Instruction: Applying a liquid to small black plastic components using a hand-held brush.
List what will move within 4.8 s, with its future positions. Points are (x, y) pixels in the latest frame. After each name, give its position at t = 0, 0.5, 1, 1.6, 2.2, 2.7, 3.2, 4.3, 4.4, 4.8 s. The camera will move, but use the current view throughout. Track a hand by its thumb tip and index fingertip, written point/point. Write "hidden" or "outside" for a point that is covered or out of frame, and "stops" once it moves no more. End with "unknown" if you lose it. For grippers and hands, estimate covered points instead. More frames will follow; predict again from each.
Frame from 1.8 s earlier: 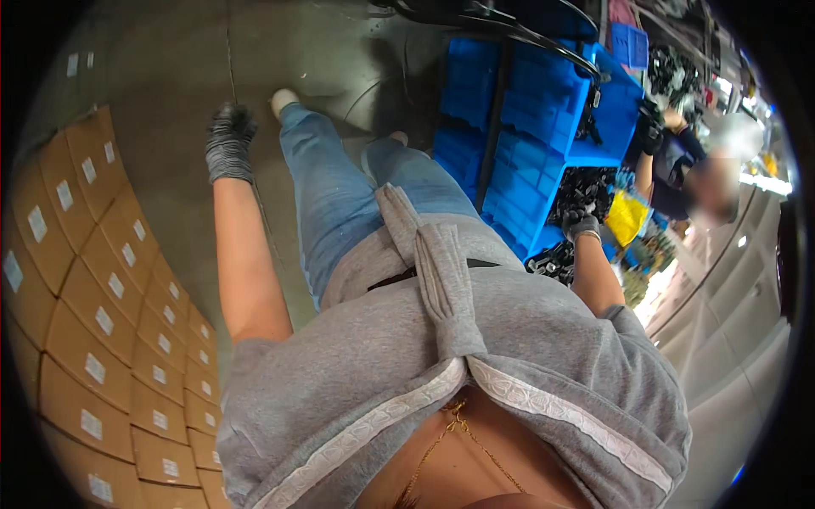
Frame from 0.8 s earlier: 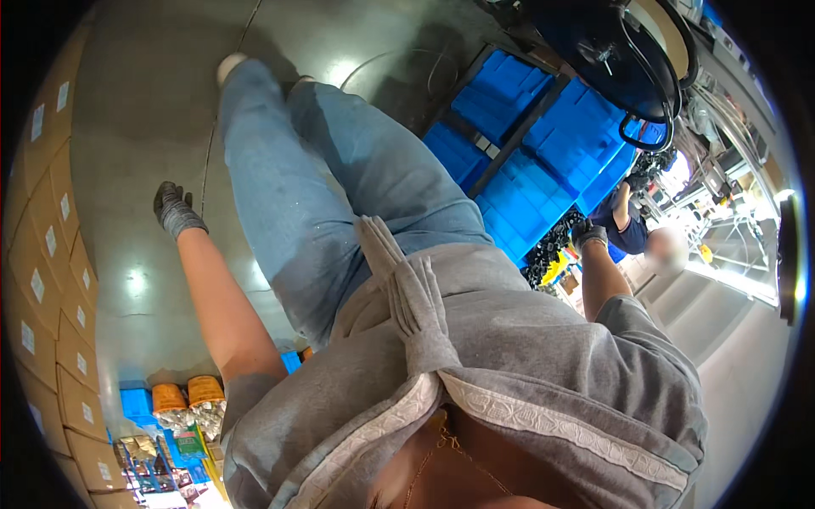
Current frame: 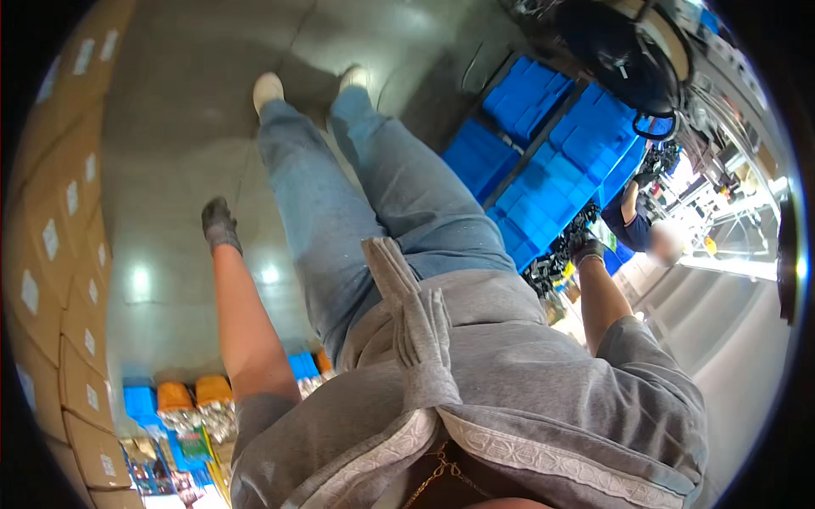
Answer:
wooden stick brush with white wrapped tip: hidden (529, 254) (513, 302) (502, 327) (559, 282) (573, 253) (561, 267) (627, 246) (633, 241) (633, 212)
small black plastic component: hidden hidden hidden hidden hidden hidden hidden (627, 211) (628, 206) (626, 194)
left hand: (221, 192)/(220, 194) (176, 66)/(171, 67) (374, 100)/(365, 70) (466, 277)/(472, 262) (521, 132)/(522, 121) (575, 139)/(574, 130) (555, 189)/(558, 190) (621, 210)/(628, 219) (622, 204)/(629, 213) (625, 192)/(625, 199)
right hand: (588, 235)/(582, 234) (519, 252)/(517, 246) (491, 309)/(493, 299) (481, 337)/(484, 329) (541, 289)/(543, 281) (564, 263)/(561, 253) (558, 275)/(555, 265) (620, 262)/(616, 260) (626, 256)/(621, 254) (627, 224)/(622, 223)

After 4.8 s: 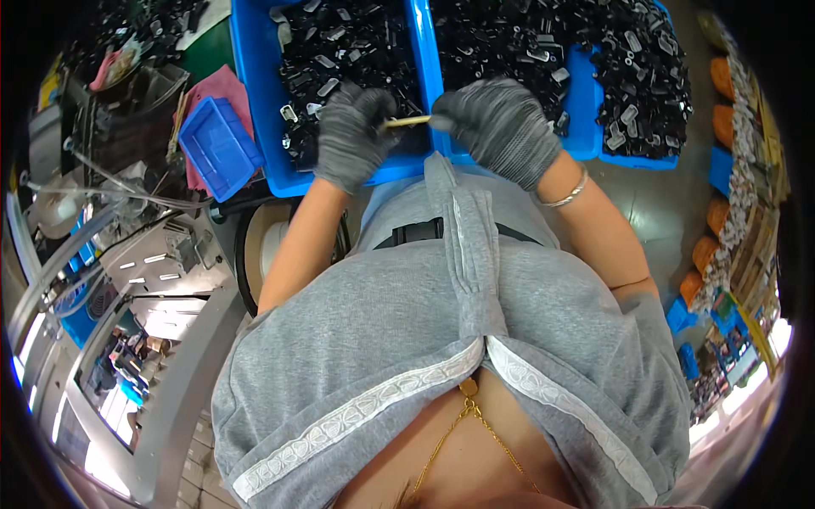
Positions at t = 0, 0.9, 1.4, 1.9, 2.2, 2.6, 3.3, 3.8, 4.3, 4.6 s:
wooden stick brush with white wrapped tip: (400, 122) (599, 97) (553, 82) (490, 99) (463, 95) (403, 73) (456, 32) (408, 59) (363, 83) (361, 85)
small black plastic component: hidden hidden (456, 78) (438, 75) (417, 76) (367, 64) hidden hidden hidden hidden
left hand: (376, 121)/(384, 103) (458, 109)/(450, 82) (437, 67)/(453, 68) (416, 63)/(445, 70) (391, 58)/(419, 65) (332, 53)/(370, 54) (295, 61)/(308, 62) (153, 28)/(139, 40) (153, 28)/(144, 35) (150, 39)/(141, 51)
right hand: (444, 116)/(453, 113) (632, 129)/(629, 126) (599, 109)/(593, 102) (535, 115)/(539, 109) (499, 112)/(511, 115) (446, 88)/(462, 88) (493, 54)/(495, 56) (436, 79)/(437, 80) (397, 96)/(399, 85) (394, 97)/(395, 84)

